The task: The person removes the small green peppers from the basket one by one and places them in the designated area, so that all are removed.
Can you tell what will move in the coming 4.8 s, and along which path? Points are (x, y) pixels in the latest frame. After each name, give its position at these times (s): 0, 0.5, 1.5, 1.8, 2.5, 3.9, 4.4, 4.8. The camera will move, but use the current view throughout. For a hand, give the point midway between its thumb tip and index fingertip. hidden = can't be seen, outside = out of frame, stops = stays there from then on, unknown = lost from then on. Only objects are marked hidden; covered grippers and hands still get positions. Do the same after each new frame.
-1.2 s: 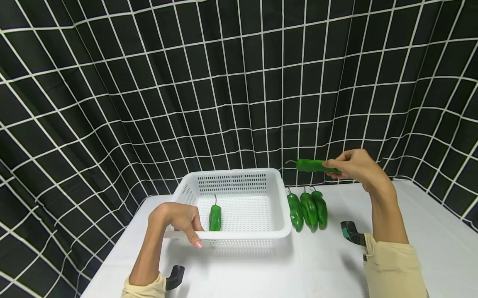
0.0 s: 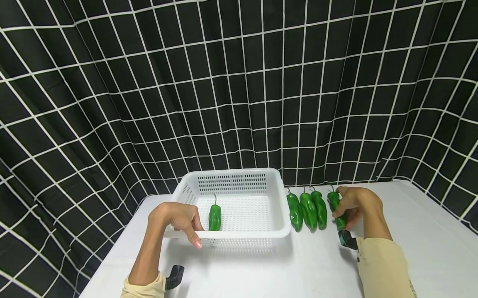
right hand: (343, 204) (340, 201) (334, 197) (316, 192) (260, 198) (213, 233) (212, 223) (211, 220)

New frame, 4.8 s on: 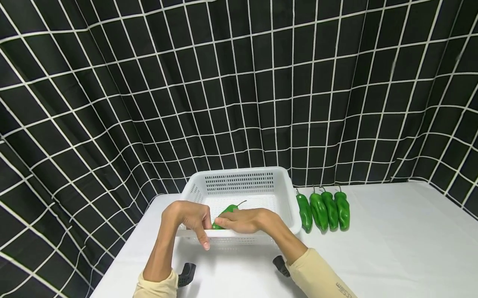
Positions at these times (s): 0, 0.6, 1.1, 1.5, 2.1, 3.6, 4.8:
green pepper: (225, 215) (235, 211) (230, 211) (240, 195) (260, 180) (333, 172) (356, 207)
right hand: (220, 220) (229, 223) (234, 219) (247, 200) (270, 182) (351, 177) (365, 210)

